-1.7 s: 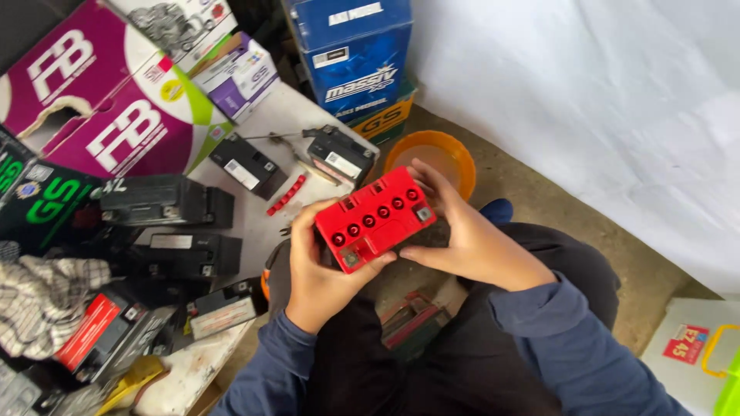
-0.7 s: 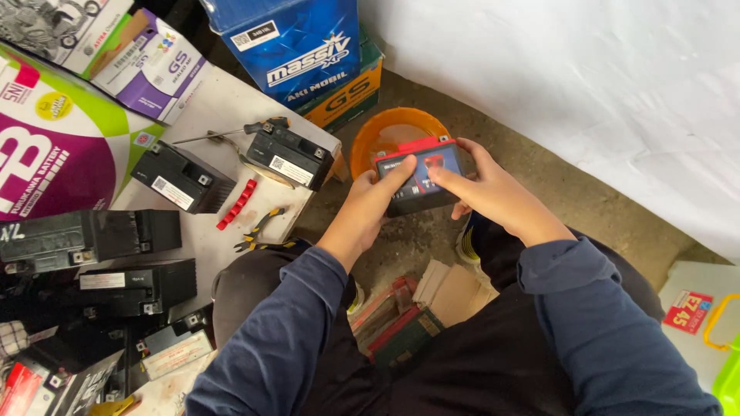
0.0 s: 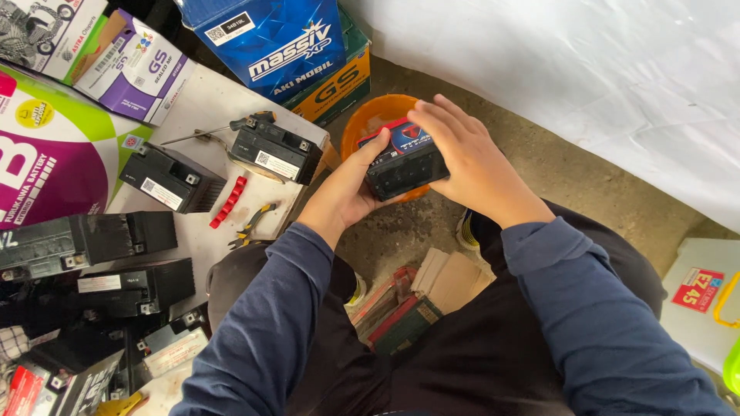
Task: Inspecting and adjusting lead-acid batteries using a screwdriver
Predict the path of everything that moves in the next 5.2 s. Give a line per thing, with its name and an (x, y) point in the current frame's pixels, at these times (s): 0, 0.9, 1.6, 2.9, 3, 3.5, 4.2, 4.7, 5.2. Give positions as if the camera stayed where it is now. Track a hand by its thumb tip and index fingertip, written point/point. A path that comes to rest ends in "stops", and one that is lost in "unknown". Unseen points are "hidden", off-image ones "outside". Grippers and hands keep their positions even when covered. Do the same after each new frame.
black battery with red top: (404, 156) (416, 128) (418, 104) stops
left hand: (392, 120)/(398, 150) (373, 163)/(378, 86) (397, 115)/(391, 60) (366, 74)/(385, 64) (365, 76)/(386, 69) (371, 80)/(385, 71) stops
right hand: (427, 173)/(408, 109) (423, 156)/(427, 100) (425, 146)/(435, 83) (399, 137)/(444, 41) (410, 127)/(456, 40) (460, 73)/(455, 33) (464, 72)/(449, 37) stops

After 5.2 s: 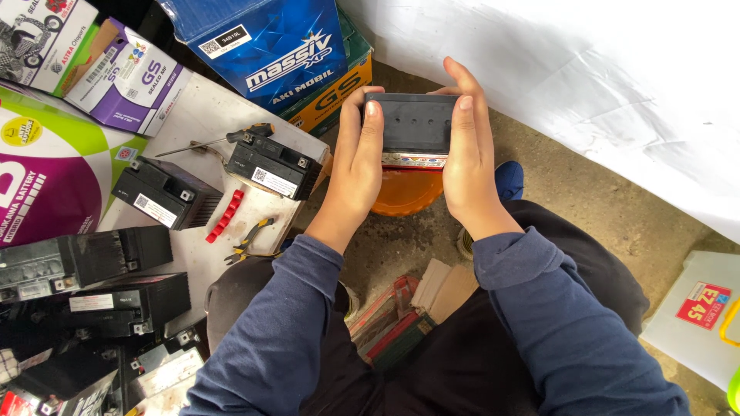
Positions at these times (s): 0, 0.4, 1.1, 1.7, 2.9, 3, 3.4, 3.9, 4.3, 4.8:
left hand: (369, 110)/(382, 93) (368, 111)/(381, 95) (368, 114)/(380, 96) (412, 123)/(389, 96) (378, 116)/(377, 89) (371, 116)/(369, 87) (378, 113)/(374, 79) (387, 121)/(380, 86) (382, 119)/(372, 84) (383, 103)/(365, 63)
right hand: (467, 101)/(447, 62) (467, 102)/(444, 64) (466, 104)/(442, 64) (486, 104)/(456, 63) (560, 66)/(497, 23) (620, 60)/(550, 8) (638, 59)/(577, 2) (571, 68)/(509, 29) (569, 66)/(488, 37) (442, 106)/(446, 74)

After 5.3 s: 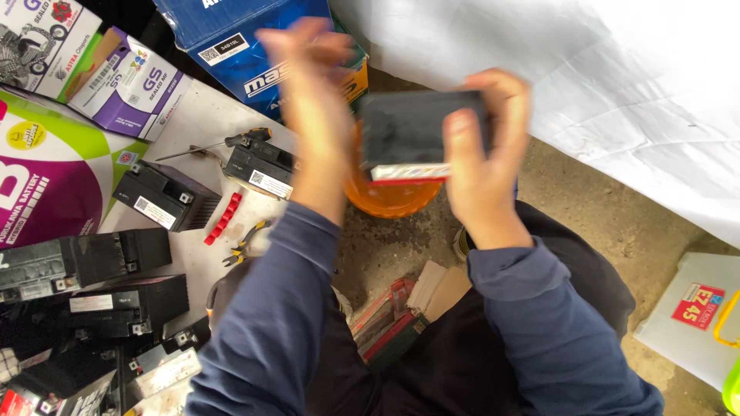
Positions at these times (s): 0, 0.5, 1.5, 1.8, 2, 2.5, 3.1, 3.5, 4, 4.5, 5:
black battery with red top: (423, 135) (423, 126) (445, 115) (441, 114) (459, 102) (449, 110) (439, 116) (430, 114) (406, 114) (428, 135) (431, 134)
left hand: (268, 50)/(327, 24) (230, 42)/(285, 7) (247, 66)/outside (335, 98)/(380, 17) (196, 74)/outside (251, 75)/outside (292, 100)/(340, 2) (423, 127)/(394, 51) (379, 100)/(370, 67) (404, 127)/(399, 85) (406, 125)/(401, 85)
right hand: (457, 110)/(469, 82) (458, 108)/(486, 68) (490, 88)/(514, 57) (486, 93)/(515, 60) (518, 81)/(539, 52) (507, 91)/(525, 61) (491, 99)/(516, 57) (480, 96)/(501, 59) (558, 75)/(489, 20) (676, 53)/outside (642, 48)/(569, 13)

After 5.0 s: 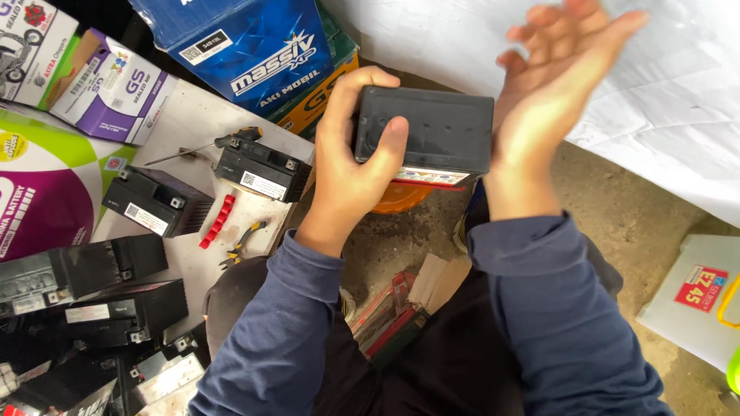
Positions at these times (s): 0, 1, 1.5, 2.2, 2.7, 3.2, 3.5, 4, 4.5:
black battery with red top: (424, 135) (392, 114) (426, 96) (411, 116) (409, 123) (410, 127) (402, 123) (397, 126) (396, 126)
left hand: (399, 127)/(392, 85) (359, 108)/(350, 74) (300, 84)/(311, 28) (254, 63)/(305, 36) (402, 190)/(386, 70) (415, 184)/(392, 104) (406, 180)/(387, 102) stops
right hand: (638, 43)/(562, 8) (444, 100)/(428, 44) (454, 77)/(479, 42) (422, 103)/(455, 67) (389, 137)/(435, 61) (389, 147)/(426, 80) (384, 140)/(417, 74) (378, 138)/(405, 79) (376, 134)/(402, 79)

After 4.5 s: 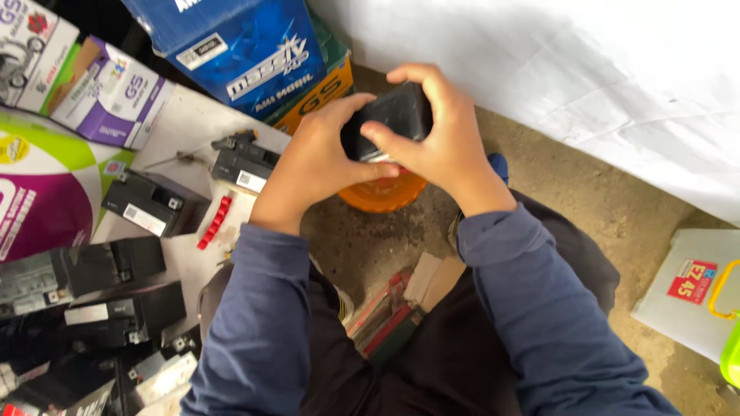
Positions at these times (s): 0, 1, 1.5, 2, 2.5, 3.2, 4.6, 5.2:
left hand: (394, 176)/(374, 102) (393, 177)/(374, 103) (392, 177)/(371, 104) (390, 174)/(372, 97) (389, 178)/(372, 100) (389, 178)/(376, 111) (405, 156)/(359, 88) (415, 156)/(364, 101)
right hand: (368, 131)/(391, 78) (369, 133)/(391, 82) (369, 132)/(390, 81) (370, 131)/(392, 76) (365, 137)/(389, 79) (359, 141)/(380, 86) (423, 78)/(405, 76) (436, 84)/(411, 93)

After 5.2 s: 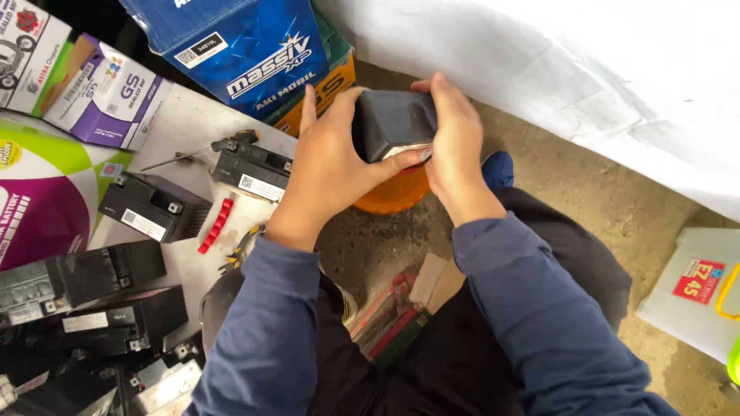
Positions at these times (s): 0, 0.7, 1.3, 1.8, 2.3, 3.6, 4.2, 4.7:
black battery with red top: (395, 126) (400, 124) (395, 126) (395, 123) (395, 125) (406, 123) (412, 123) (398, 135)
left hand: (422, 156)/(369, 100) (423, 158)/(370, 93) (419, 155)/(366, 97) (420, 154)/(365, 91) (421, 155)/(369, 93) (426, 155)/(376, 88) (428, 160)/(380, 88) (414, 164)/(376, 103)
right hand: (444, 82)/(417, 91) (459, 77)/(418, 88) (452, 74)/(411, 90) (459, 72)/(409, 86) (458, 75)/(412, 91) (485, 72)/(424, 83) (500, 65)/(435, 75) (469, 76)/(414, 97)

